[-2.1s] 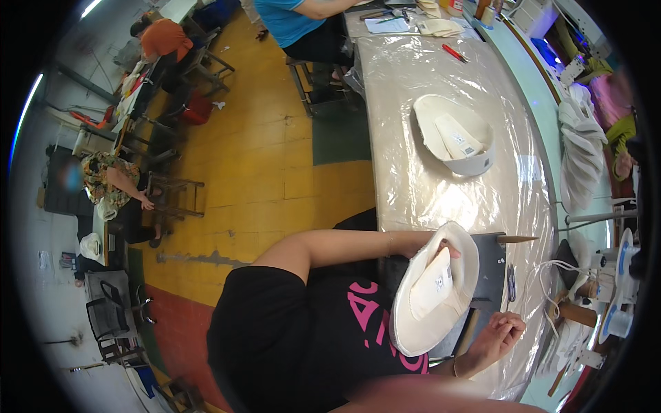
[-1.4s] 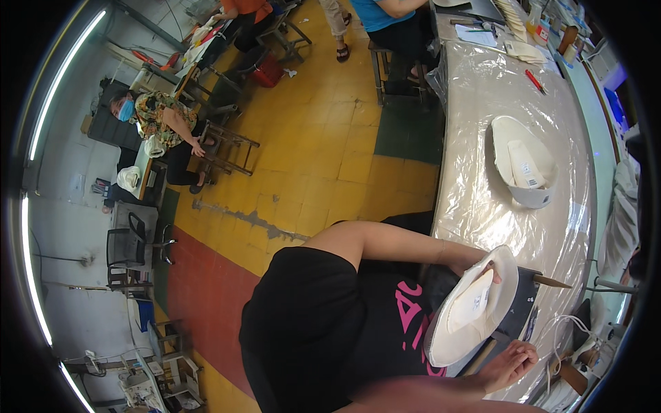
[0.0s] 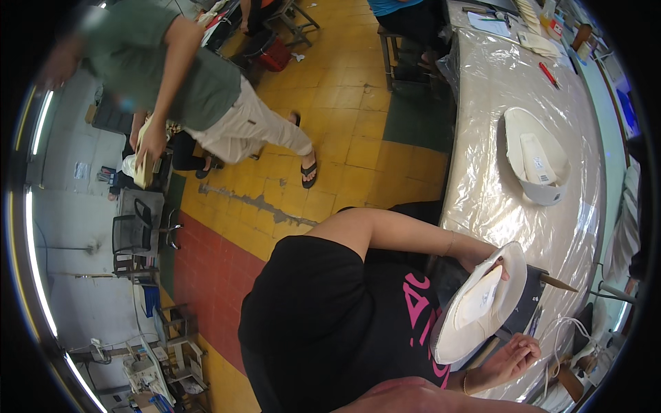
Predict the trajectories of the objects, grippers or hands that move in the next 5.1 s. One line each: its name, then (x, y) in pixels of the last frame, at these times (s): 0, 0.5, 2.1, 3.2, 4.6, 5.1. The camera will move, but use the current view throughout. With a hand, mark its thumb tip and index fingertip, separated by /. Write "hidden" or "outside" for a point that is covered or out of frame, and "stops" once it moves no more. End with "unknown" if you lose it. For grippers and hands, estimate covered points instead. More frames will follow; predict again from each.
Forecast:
white shoe upper with labelled tongue: (480, 301) (480, 301) (474, 291) (485, 287) (487, 290) (484, 294)
right hand: (530, 348)/(526, 346) (530, 340)/(525, 337) (535, 323)/(532, 325) (603, 181)/(602, 140) (545, 260)/(541, 230) (544, 268)/(536, 251)

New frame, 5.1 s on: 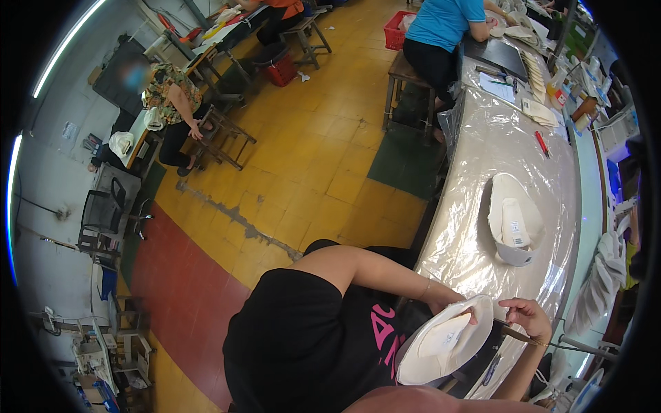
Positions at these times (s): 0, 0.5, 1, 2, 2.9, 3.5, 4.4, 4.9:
right hand: (506, 320)/(501, 305) (505, 321)/(502, 318) (506, 320)/(503, 318) (507, 319)/(503, 319) (505, 320)/(501, 320) (505, 318)/(501, 316) (512, 314)/(510, 315) (511, 315)/(508, 316)

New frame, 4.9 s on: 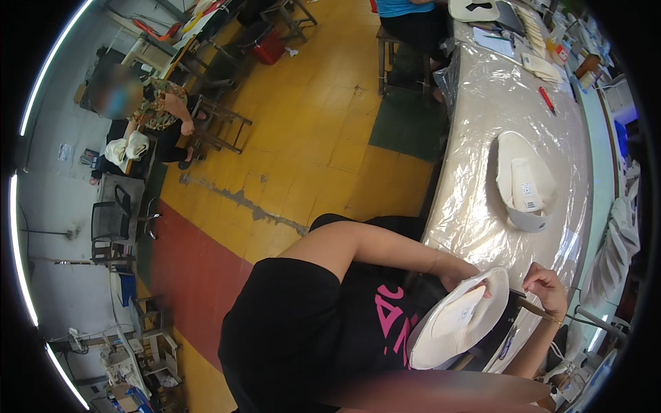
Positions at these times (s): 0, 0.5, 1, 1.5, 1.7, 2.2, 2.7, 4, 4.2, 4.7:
white shoe upper with labelled tongue: (460, 317) (452, 319) (447, 315) (443, 316) (439, 315) (440, 314) (444, 313) (439, 327) (433, 323) (409, 321)
left hand: (489, 296)/(487, 300) (487, 296)/(483, 301) (483, 297)/(481, 298) (480, 298)/(480, 299) (479, 301)/(479, 301) (478, 301)/(478, 301) (481, 302)/(476, 303) (482, 321)/(474, 328) (485, 313)/(475, 320) (469, 324)/(459, 324)
right hand: (526, 287)/(523, 287) (524, 288)/(520, 288) (532, 275)/(528, 276) (576, 295)/(574, 290) (581, 335)/(580, 331) (544, 396)/(545, 391) (521, 271)/(540, 214) outside outside outside

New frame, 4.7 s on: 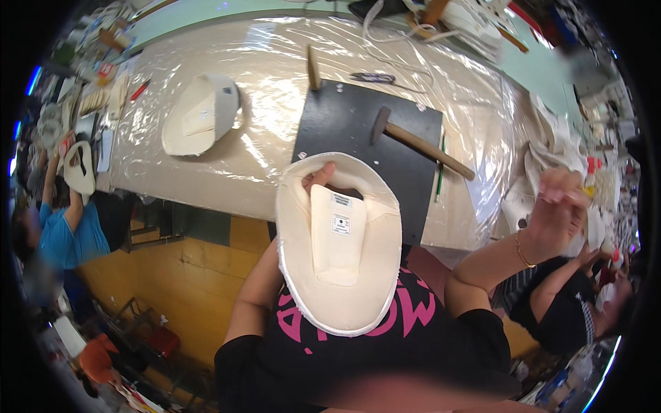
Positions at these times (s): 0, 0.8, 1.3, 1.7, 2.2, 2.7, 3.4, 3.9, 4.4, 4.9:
white shoe upper with labelled tongue: (339, 241) (324, 238) (300, 214) (328, 193) (357, 193) (346, 206) (343, 220) (322, 239) (312, 249) (312, 251)
left hand: (335, 163)/(340, 172) (311, 168)/(315, 174) (247, 162)/(256, 158) (282, 137)/(292, 135) (334, 147)/(336, 142) (333, 151)/(340, 154) (325, 151)/(330, 158) (307, 158)/(308, 163) (296, 168)/(298, 161) (295, 172)/(299, 169)
right hand: (563, 207)/(563, 190) (346, 192)/(338, 183) (361, 168)/(350, 162) (372, 150)/(366, 143) (370, 167)/(363, 163) (371, 173)/(366, 164) (409, 157)/(403, 149) (350, 186)/(343, 176) (334, 193)/(328, 183) (334, 192)/(329, 183)

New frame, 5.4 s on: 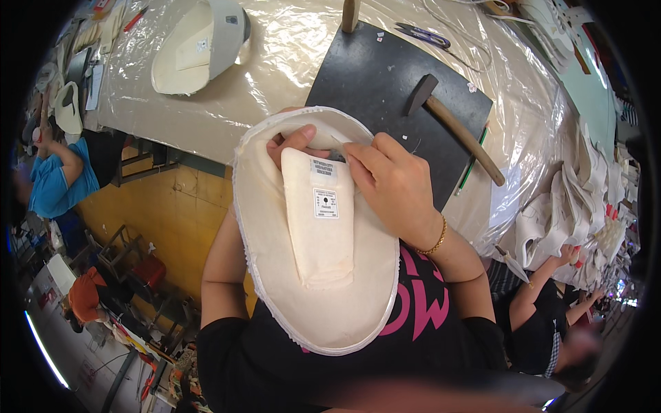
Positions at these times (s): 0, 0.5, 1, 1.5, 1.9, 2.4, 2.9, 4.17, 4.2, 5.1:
white shoe upper with labelled tongue: (318, 227) (317, 228) (318, 229) (319, 230) (319, 230) (318, 231) (320, 234) (325, 240) (326, 240) (331, 235)
thin metal needle: (337, 139) (338, 141) hidden hidden hidden hidden hidden (347, 153) stops
left hand: (312, 127)/(312, 118) (315, 132)/(313, 118) (328, 140)/(320, 119) (327, 138)/(320, 115) (327, 139)/(319, 113) (330, 139)/(320, 115) (330, 140)/(316, 114) (340, 149)/(328, 122) (340, 150)/(328, 123) (337, 153)/(333, 126)
right hand: (354, 160)/(350, 149) (354, 162)/(349, 148) (353, 166)/(351, 157) (362, 176)/(353, 154) (362, 173)/(356, 155) (364, 179)/(362, 159) (362, 178)/(361, 165) (365, 184)/(364, 173) (364, 183)/(362, 172) (362, 174)/(356, 160)

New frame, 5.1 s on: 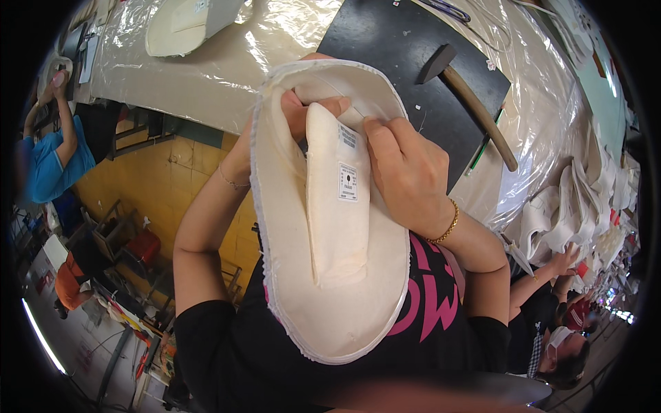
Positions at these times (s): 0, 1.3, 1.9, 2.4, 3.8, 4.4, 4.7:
white shoe upper with labelled tongue: (334, 208) (328, 207) (328, 209) (334, 207) (332, 202) (345, 201) (347, 198)
thin metal needle: (358, 113) (351, 109) (363, 108) (357, 106) (350, 76) hidden hidden
left hand: (348, 110)/(343, 82) (342, 105)/(343, 81) (352, 99)/(350, 74) (347, 98)/(344, 77) (349, 88)/(347, 57) (345, 93)/(348, 63) (336, 78)/(342, 67)
right hand: (371, 141)/(366, 124) (363, 129)/(365, 123) (387, 149)/(387, 141) (367, 126)/(376, 126) (358, 100)/(364, 89) (354, 91)/(365, 87) (351, 91)/(362, 87)

